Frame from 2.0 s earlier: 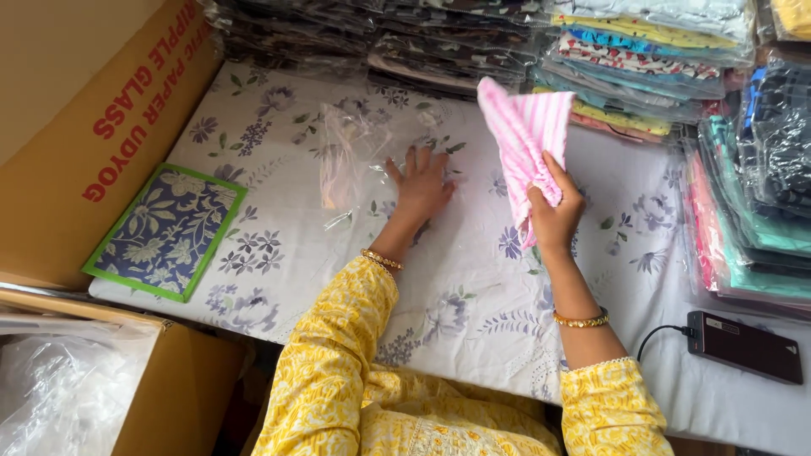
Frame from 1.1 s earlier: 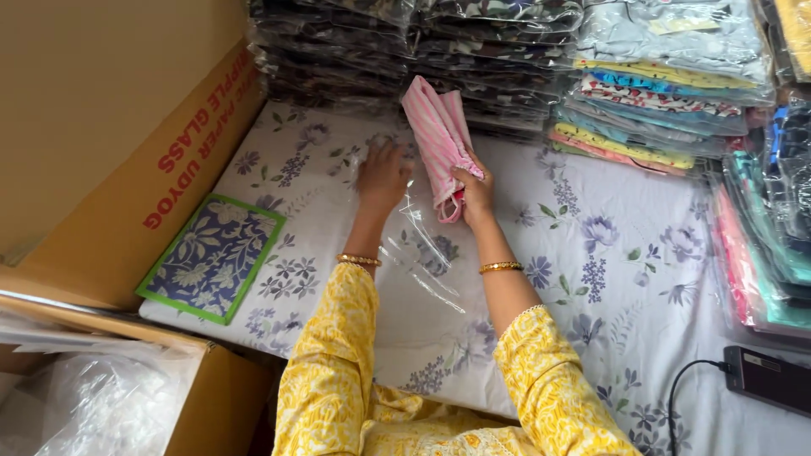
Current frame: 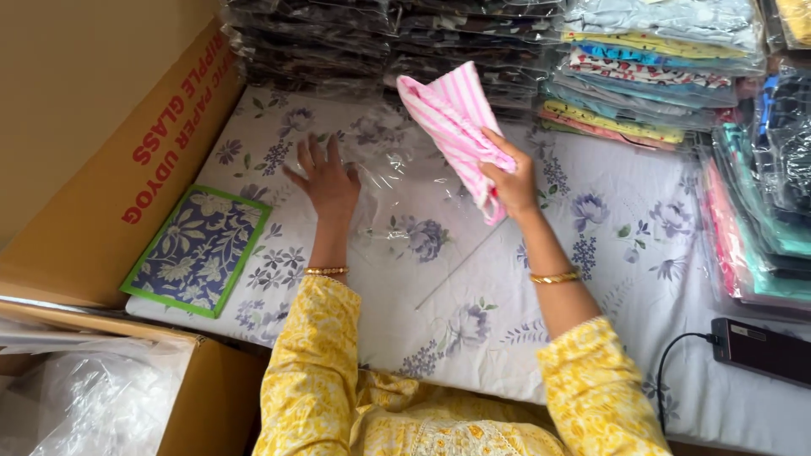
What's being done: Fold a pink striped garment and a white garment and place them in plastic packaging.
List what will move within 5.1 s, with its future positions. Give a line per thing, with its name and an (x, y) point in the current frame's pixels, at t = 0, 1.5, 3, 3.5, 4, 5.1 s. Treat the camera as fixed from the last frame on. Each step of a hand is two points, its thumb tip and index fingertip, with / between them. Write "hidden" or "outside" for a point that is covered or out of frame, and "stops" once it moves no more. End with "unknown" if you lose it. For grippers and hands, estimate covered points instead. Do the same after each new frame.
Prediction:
pink striped garment: (457, 132) (503, 228) (452, 206) (436, 200) (425, 189) (432, 198)
clear plastic bag: (412, 215) (414, 161) (414, 176) (423, 173) (448, 196) (445, 210)
left hand: (352, 168)/(331, 137) (425, 181)/(435, 178) (498, 244)/(528, 228) (520, 277)/(549, 277) (536, 290)/(553, 275) (533, 292)/(538, 273)
right hand: (480, 166)/(484, 129) (556, 245)/(538, 214) (513, 253)/(510, 240) (491, 236)/(493, 194) (468, 218)/(468, 176) (438, 256)/(421, 222)

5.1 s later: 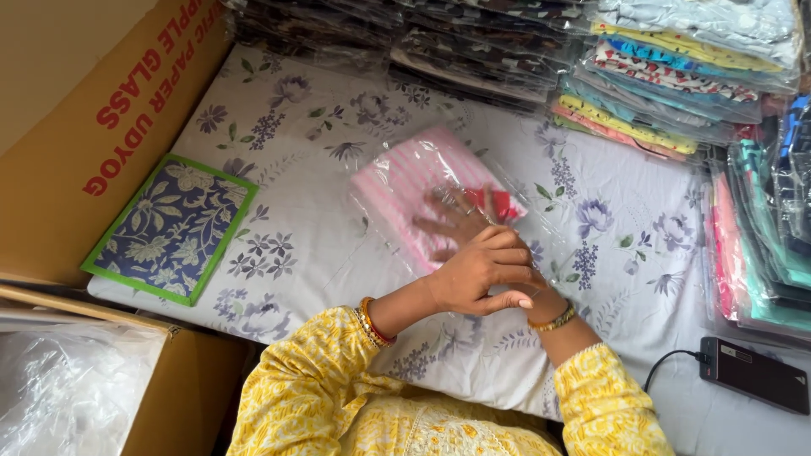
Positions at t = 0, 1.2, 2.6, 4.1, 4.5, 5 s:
pink striped garment: (428, 193) (430, 201) (438, 190) (451, 178) (450, 191) (452, 198)
clear plastic bag: (441, 209) (446, 214) (449, 212) (453, 182) (453, 191) (455, 198)
left hand: (529, 308)/(536, 286) (450, 205)/(448, 154) (384, 260)/(376, 208) (385, 236)/(385, 203) (375, 225)/(380, 225) (402, 207)/(400, 200)
right hand: (430, 255)/(414, 217) (517, 301)/(502, 250) (524, 246)/(526, 210) (523, 239)/(532, 216) (534, 234)/(538, 242) (527, 236)/(525, 225)

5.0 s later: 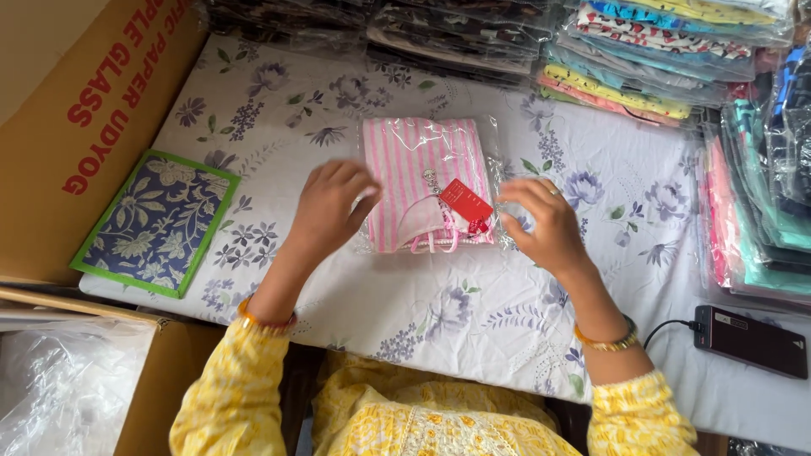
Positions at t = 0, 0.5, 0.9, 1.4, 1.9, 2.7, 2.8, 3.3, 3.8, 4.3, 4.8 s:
pink striped garment: (427, 184) (421, 189) (420, 187) (420, 187) (421, 190) (423, 193) (418, 192) (433, 176) (432, 175) (425, 189) (455, 176)
clear plastic bag: (430, 184) (423, 189) (422, 187) (422, 187) (423, 190) (426, 193) (421, 192) (435, 177) (434, 177) (425, 189) (458, 176)
left hand: (377, 196)/(375, 188) (438, 172)/(435, 133) (437, 173)/(434, 134) (438, 174)/(433, 137) (437, 175)/(434, 138) (398, 207)/(408, 170) (395, 268)/(421, 212) (390, 245)/(414, 218) (354, 251)/(334, 225) (388, 233)/(351, 194) (418, 220)/(386, 161)
right hand: (506, 218)/(503, 207) (431, 236)/(437, 180) (430, 235)/(436, 179) (430, 236)/(437, 180) (430, 237)/(436, 183) (433, 241)/(437, 188) (431, 241)/(435, 190) (439, 234)/(427, 204) (448, 220)/(435, 200) (459, 251)/(433, 221) (548, 212)/(518, 182)

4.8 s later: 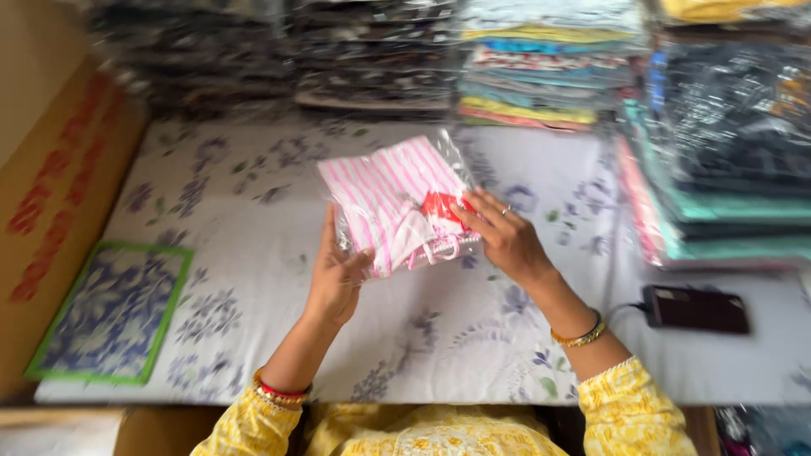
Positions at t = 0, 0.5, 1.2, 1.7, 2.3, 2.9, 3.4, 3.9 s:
pink striped garment: (399, 206) (783, 66) (750, 77) (732, 90) (713, 101) (709, 106) (729, 110) (751, 91)
clear plastic bag: (402, 206) (782, 67) (749, 78) (731, 91) (712, 102) (709, 108) (728, 112) (750, 93)
left hand: (372, 253)/(336, 203) (688, 137)/(661, 58) (721, 72)/(694, 25) (775, 92)/(763, 46) (768, 104)/(741, 63) (765, 106)/(728, 74) (764, 88)/(756, 63) (764, 142)/(762, 129)
right hand: (494, 225)/(459, 203) outside (780, 62)/outside (753, 99)/(764, 54) (741, 105)/(750, 68) (742, 114)/(735, 80) (746, 108)/(753, 83) (795, 126)/outside

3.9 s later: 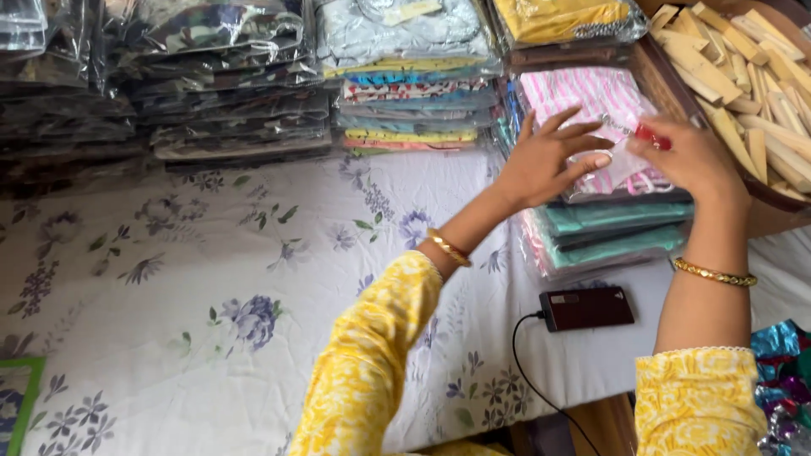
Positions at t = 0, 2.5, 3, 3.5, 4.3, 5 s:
right hand: (633, 140)/(648, 113) (320, 270)/(309, 243) (321, 275)/(311, 247) (319, 277)/(306, 250) (317, 276)/(306, 250) (323, 277)/(312, 248)

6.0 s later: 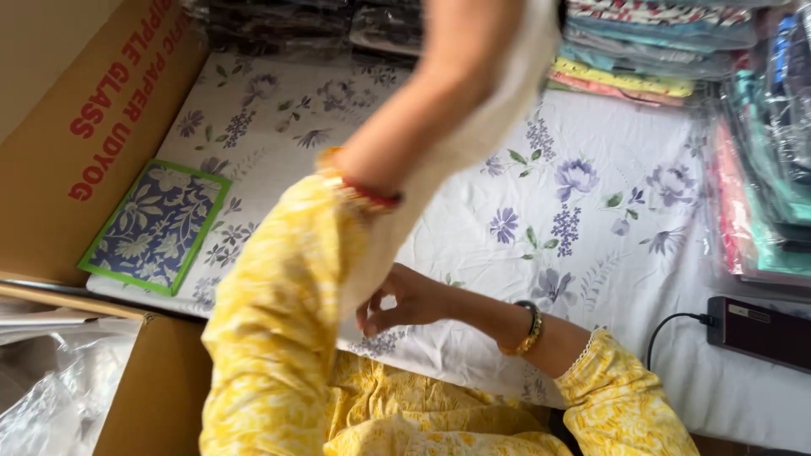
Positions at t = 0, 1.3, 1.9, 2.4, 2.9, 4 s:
white garment with black trim: hidden (504, 151) (477, 169) (617, 130) (551, 74) (405, 184)
right hand: (375, 325)/(367, 308) (656, 92)/(653, 99) (459, 176)/(465, 133) outside outside (499, 162)/(512, 144)

